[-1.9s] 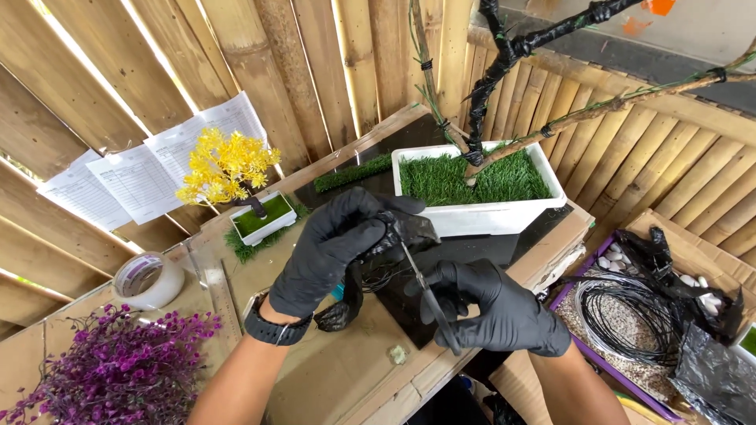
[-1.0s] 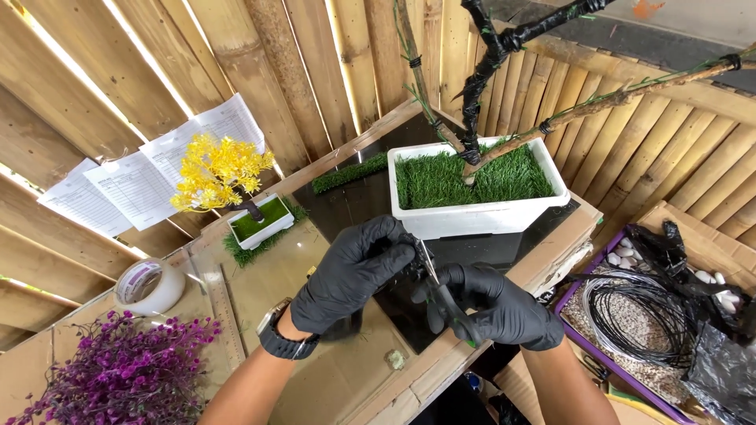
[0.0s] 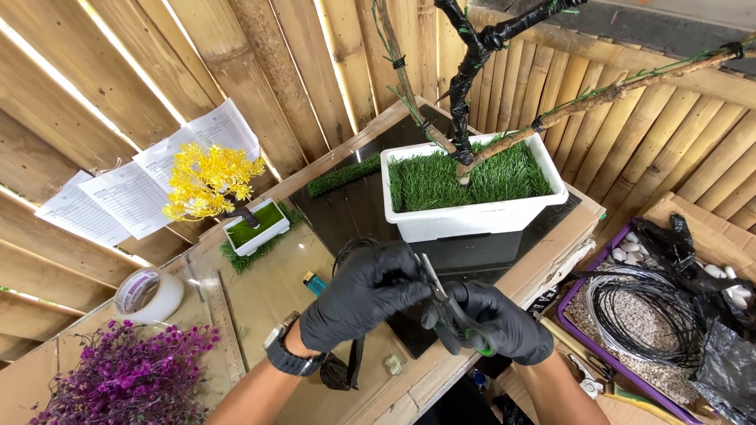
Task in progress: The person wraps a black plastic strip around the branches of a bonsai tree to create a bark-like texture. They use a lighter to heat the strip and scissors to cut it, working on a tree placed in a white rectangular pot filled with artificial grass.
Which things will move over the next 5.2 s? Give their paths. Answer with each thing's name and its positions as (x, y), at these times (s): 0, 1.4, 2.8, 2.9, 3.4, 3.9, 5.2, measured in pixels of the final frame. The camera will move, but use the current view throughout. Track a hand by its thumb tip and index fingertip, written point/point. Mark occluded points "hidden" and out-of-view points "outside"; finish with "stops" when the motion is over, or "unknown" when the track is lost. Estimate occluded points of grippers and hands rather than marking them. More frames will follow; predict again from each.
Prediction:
green-handled scissors: (450, 308) (384, 320) (350, 329) stops
wide black plastic strip: (408, 272) (288, 201) (359, 231) (362, 238) (471, 233) (563, 276) (490, 261)
narrow black plastic strip: (350, 360) (286, 290) (299, 324) (295, 327) (307, 312) (309, 309) (330, 277)
left hand: (433, 287)/(422, 292) (270, 198)/(263, 187) (346, 227)/(351, 229) (358, 231)/(360, 233) (346, 232)/(344, 234) (328, 286)/(320, 230) (478, 264)/(474, 237)
right hand: (476, 342)/(428, 325) (397, 326)/(409, 334) (368, 232)/(372, 202) (370, 227)/(374, 218) (550, 189)/(577, 191) (636, 234)/(670, 243) (469, 255)/(476, 242)

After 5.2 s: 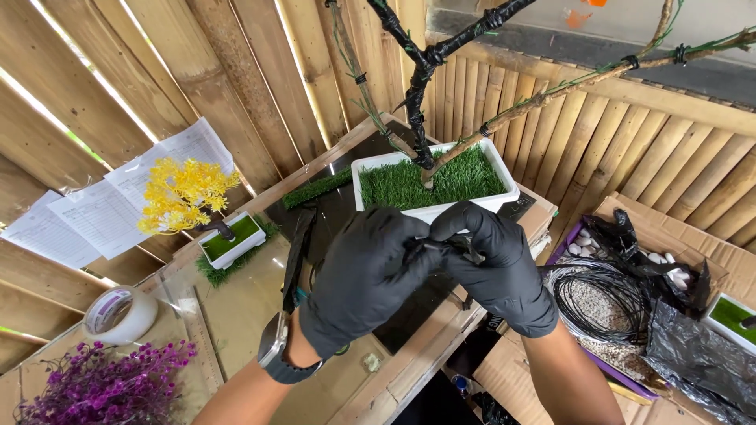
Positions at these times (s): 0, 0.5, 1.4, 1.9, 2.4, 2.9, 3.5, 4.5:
wide black plastic strip: (446, 248) (435, 254) (377, 236) (393, 238) (442, 255) (443, 255) (432, 261) (437, 305)
left hand: (436, 251)/(431, 227) (433, 256)/(432, 232) (298, 214)/(316, 201) (286, 224)/(292, 220) (432, 274)/(427, 234) (425, 273)/(422, 248) (418, 265)/(412, 244) (423, 265)/(427, 250)
right hand: (429, 245)/(435, 233) (438, 225)/(441, 222) (468, 239)/(461, 232) (501, 237)/(502, 229) (452, 265)/(444, 232) (441, 262)/(461, 250) (440, 256)/(467, 239) (463, 262)/(456, 277)

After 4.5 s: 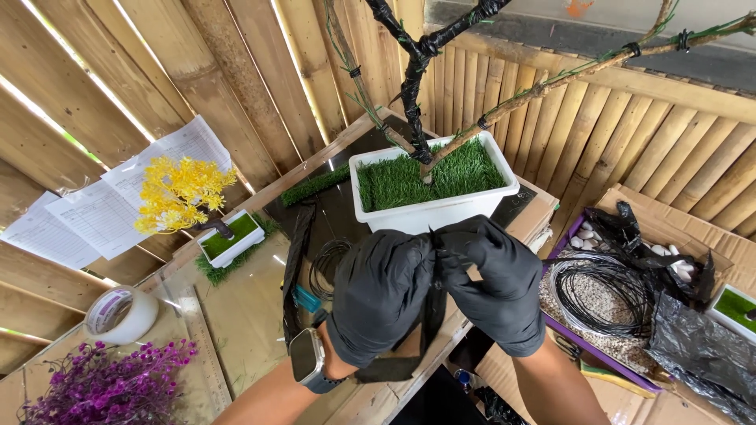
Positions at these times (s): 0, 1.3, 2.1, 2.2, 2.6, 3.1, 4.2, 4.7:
wide black plastic strip: (432, 301) (427, 292) (402, 275) (402, 278) (394, 267) (362, 239) (327, 248) (371, 290)
left hand: (418, 261)/(422, 245) (432, 236)/(420, 222) (373, 204)/(373, 197) (406, 218)/(387, 196) (363, 206)/(360, 195) (317, 193)/(309, 171) (296, 207)/(318, 194) (308, 354)/(334, 341)
right hand: (459, 257)/(452, 273) (435, 233)/(437, 233) (406, 210)/(408, 215) (400, 210)/(404, 216) (382, 232)/(389, 197) (351, 248)/(355, 244) (388, 278)/(370, 223) (461, 276)/(419, 242)

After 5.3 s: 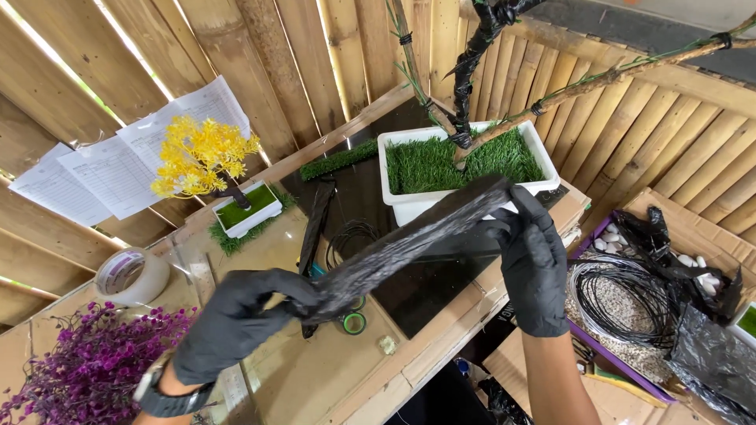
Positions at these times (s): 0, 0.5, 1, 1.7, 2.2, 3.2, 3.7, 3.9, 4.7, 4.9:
green-handled scissors: (351, 318) (351, 318) (339, 312) (378, 311) (439, 295) (462, 283) (455, 278) (471, 274) (459, 275) (460, 275)
wide black plastic strip: (408, 244) (232, 223) (264, 232) (323, 217) (377, 194) (397, 211) (403, 213) (403, 213) (391, 216) (389, 216)
left hand: (300, 306)/(313, 296) (169, 239)/(165, 230) (237, 242)/(235, 232) (297, 219)/(301, 203) (358, 210)/(355, 187) (381, 228)/(382, 206) (393, 232)/(399, 212) (395, 232)/(402, 217) (401, 243)/(405, 224) (399, 245)/(407, 227)
right hand: (528, 231)/(518, 192) (366, 315)/(353, 300) (353, 306)/(349, 293) (387, 312)/(390, 302) (411, 317)/(404, 274) (405, 303)/(397, 280) (414, 301)/(404, 274) (419, 303)/(405, 279) (417, 296)/(409, 270) (418, 300)/(407, 272)

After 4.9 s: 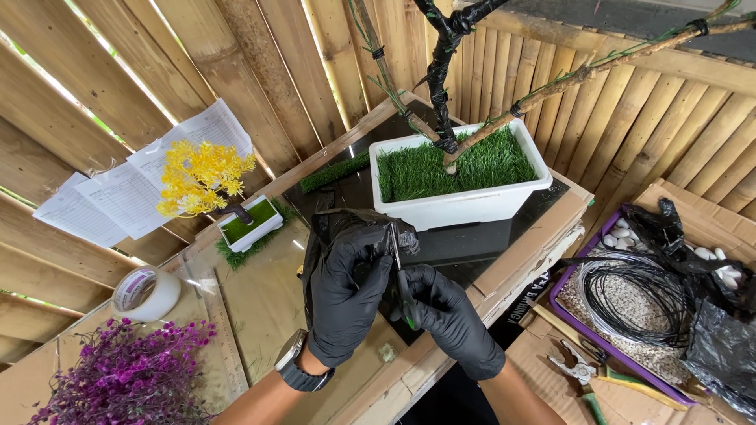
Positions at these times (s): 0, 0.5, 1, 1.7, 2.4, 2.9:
green-handled scissors: (403, 282) (383, 250) (418, 343) (425, 371) stops
wide black plastic strip: (366, 224) (377, 197) (384, 256) (397, 284) stops
left hand: (378, 252)/(383, 235) (346, 216)/(336, 177) (396, 322)/(387, 282) (396, 316)/(395, 326) (403, 328)/(402, 340) (405, 333)/(409, 324)
right hand: (406, 306)/(397, 278) (381, 279)/(375, 259) (420, 360)/(408, 345) (430, 394)/(414, 372) (427, 396)/(419, 384) (427, 397)/(418, 381)

